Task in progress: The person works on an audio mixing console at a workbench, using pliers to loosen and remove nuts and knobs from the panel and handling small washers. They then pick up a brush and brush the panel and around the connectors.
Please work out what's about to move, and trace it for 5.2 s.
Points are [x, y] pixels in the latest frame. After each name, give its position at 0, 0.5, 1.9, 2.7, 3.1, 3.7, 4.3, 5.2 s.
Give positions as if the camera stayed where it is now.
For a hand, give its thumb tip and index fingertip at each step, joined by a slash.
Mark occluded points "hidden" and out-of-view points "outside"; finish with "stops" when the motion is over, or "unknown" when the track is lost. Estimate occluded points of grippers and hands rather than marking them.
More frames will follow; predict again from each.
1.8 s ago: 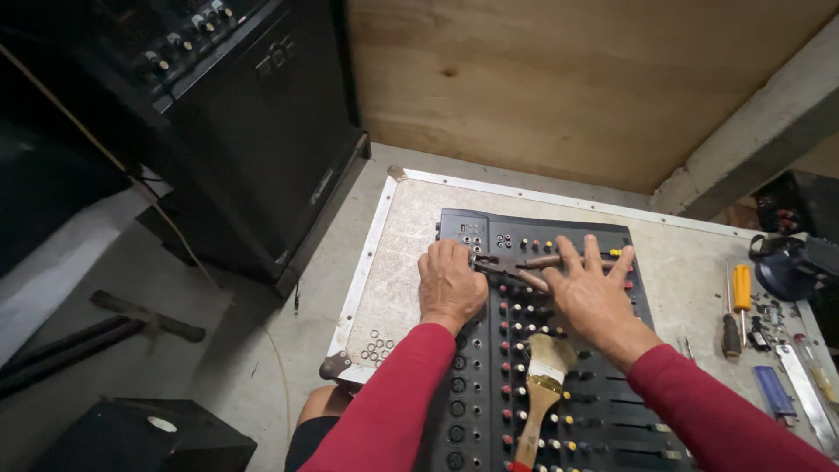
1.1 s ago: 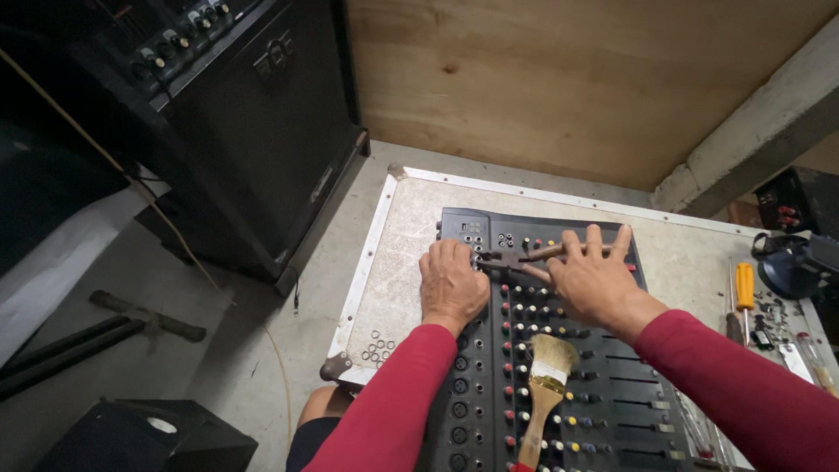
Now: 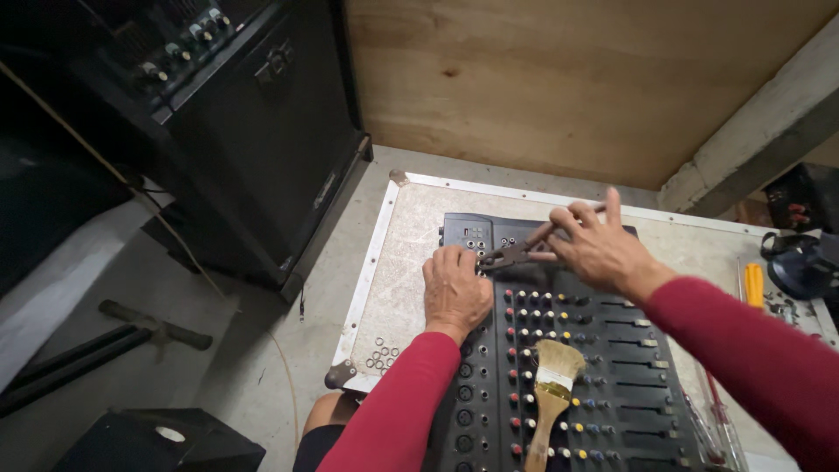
rusty brown-handled pliers: [537, 249] [595, 280] [587, 289] stops
right hand: [565, 254]/[549, 234] [627, 312]/[617, 291] [494, 282]/[472, 261] [486, 272]/[477, 253] [477, 257]/[489, 260] [475, 258]/[483, 260] [479, 265]/[474, 257] [470, 269]/[465, 264]

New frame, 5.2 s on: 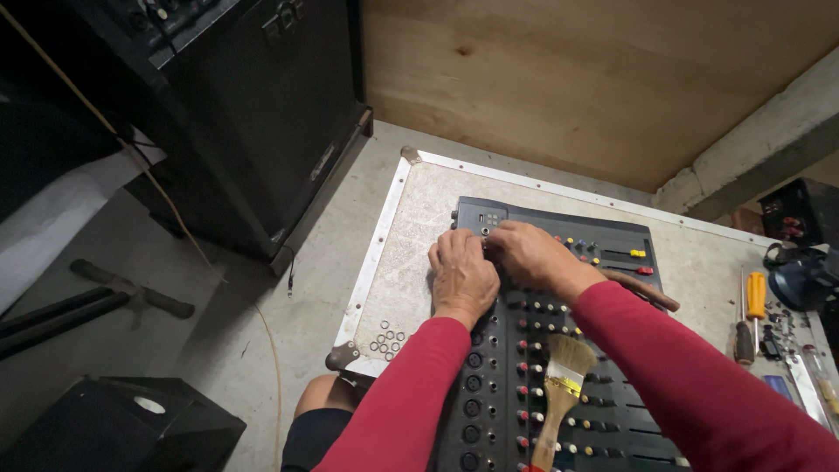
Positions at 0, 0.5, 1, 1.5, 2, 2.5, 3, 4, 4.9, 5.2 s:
left hand: [484, 260]/[480, 246] [484, 261]/[479, 245] [484, 262]/[480, 246] [480, 262]/[478, 247] [478, 260]/[477, 247] [478, 260]/[475, 247] [467, 258]/[471, 245] [470, 283]/[475, 259] stops
right hand: [487, 255]/[482, 250] [507, 266]/[498, 249] [514, 272]/[500, 251] [503, 269]/[499, 256] [499, 267]/[496, 261] [500, 258]/[498, 250] [514, 256]/[508, 247] [500, 272]/[487, 254] [503, 267]/[489, 251] [511, 260]/[510, 245]

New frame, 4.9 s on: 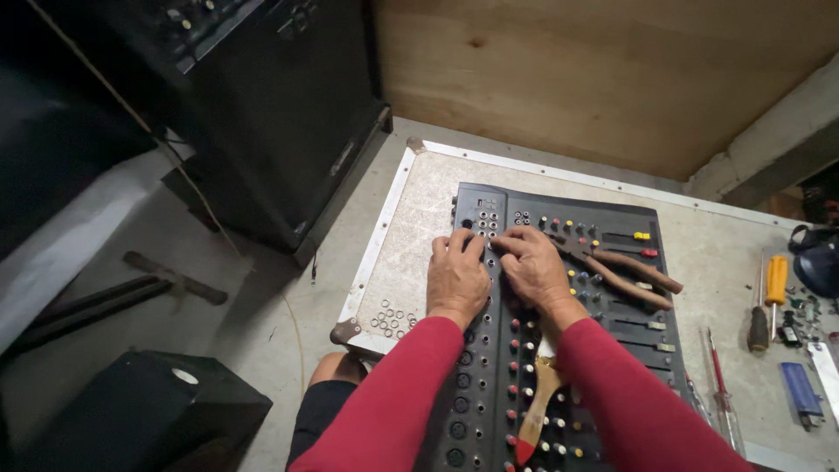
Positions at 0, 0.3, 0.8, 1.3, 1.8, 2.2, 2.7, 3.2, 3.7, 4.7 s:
right hand: [506, 251]/[493, 235] [514, 243]/[514, 229] [482, 244]/[498, 242] [484, 243]/[488, 238] [481, 243]/[496, 243] [508, 238]/[496, 224] [482, 245]/[497, 244] [495, 244]/[484, 237] [482, 245]/[491, 240] [481, 245]/[493, 239]

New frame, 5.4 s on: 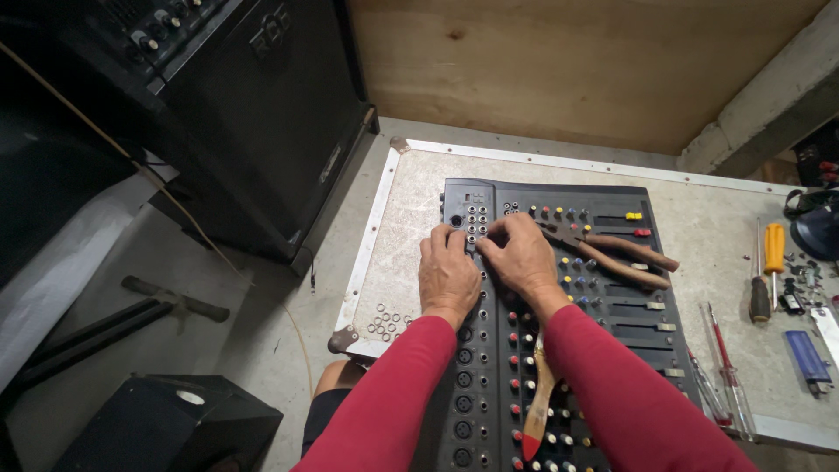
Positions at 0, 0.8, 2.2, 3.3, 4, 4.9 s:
small metal ring nut: [472, 239] [471, 238] [471, 238] [501, 215] [561, 358] hidden
left hand: [464, 255]/[464, 236] [464, 256]/[465, 235] [465, 254]/[465, 234] [469, 246]/[467, 226] [469, 325]/[472, 309] [458, 399]/[464, 403]
right hand: [479, 239]/[490, 230] [480, 242]/[479, 235] [476, 238]/[485, 234] [498, 205]/[499, 196] [563, 369]/[565, 354] [536, 426]/[512, 398]

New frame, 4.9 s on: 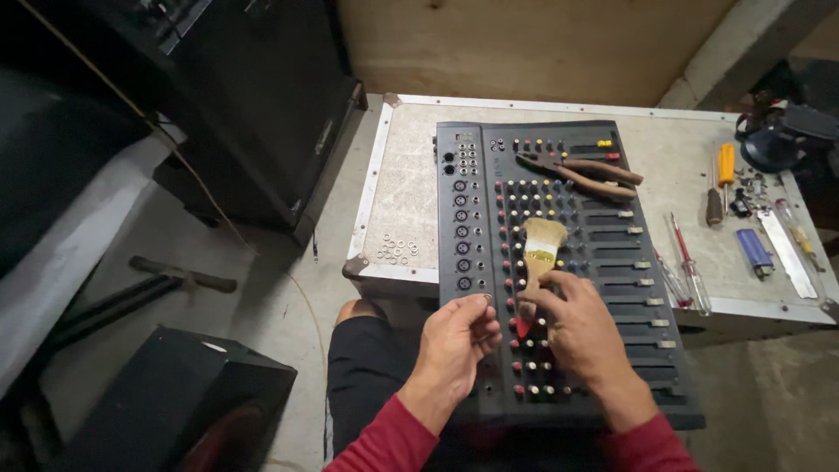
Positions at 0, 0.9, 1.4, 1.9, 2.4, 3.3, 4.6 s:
wooden paintbrush with red tip: [536, 270] [564, 309] [567, 315] [571, 316] [555, 327] [526, 333] [564, 285]
small metal ring nut: hidden hidden [479, 295] [477, 296] [469, 294] [453, 289] [454, 273]
left hand: [478, 299]/[482, 304] [477, 293]/[484, 295] [470, 295]/[476, 296] [468, 295]/[475, 299] [464, 298]/[472, 300] [445, 288]/[452, 289] [446, 270]/[450, 272]
right hand: [545, 315]/[523, 293] [601, 315]/[601, 294] [592, 317]/[590, 299] [581, 315]/[571, 295] [557, 322]/[551, 307] [531, 325]/[529, 315] [571, 278]/[569, 266]

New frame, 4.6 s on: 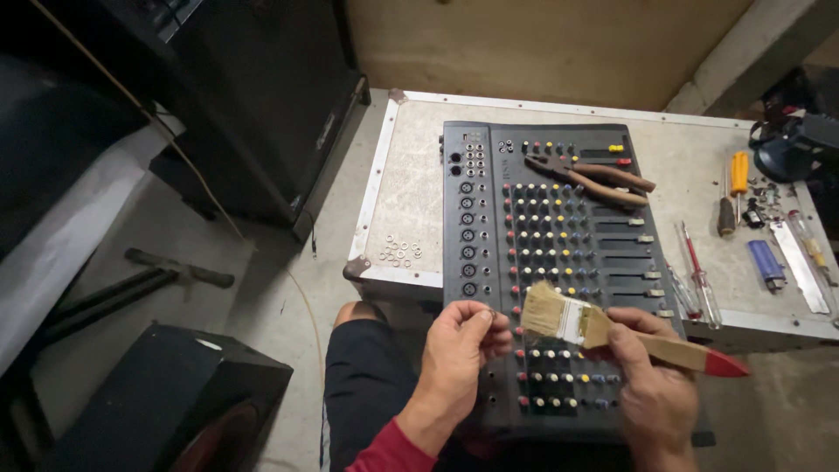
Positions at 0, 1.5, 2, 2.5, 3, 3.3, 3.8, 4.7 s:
wooden paintbrush with red tip: [613, 333] [599, 319] [626, 319] [621, 331] [599, 318] [597, 317] [616, 313] [604, 320]
left hand: [485, 310]/[489, 312] [486, 314]/[492, 312] [482, 300]/[489, 295] [492, 301]/[499, 293] [496, 301]/[500, 297] [489, 302]/[497, 295] [482, 299]/[489, 294] [477, 298]/[484, 292]
right hand: [621, 327]/[617, 312] [603, 328]/[604, 309] [654, 329]/[637, 309] [619, 334]/[615, 310] [598, 319]/[593, 293] [600, 319]/[593, 292] [608, 307]/[613, 285] [590, 317]/[596, 297]

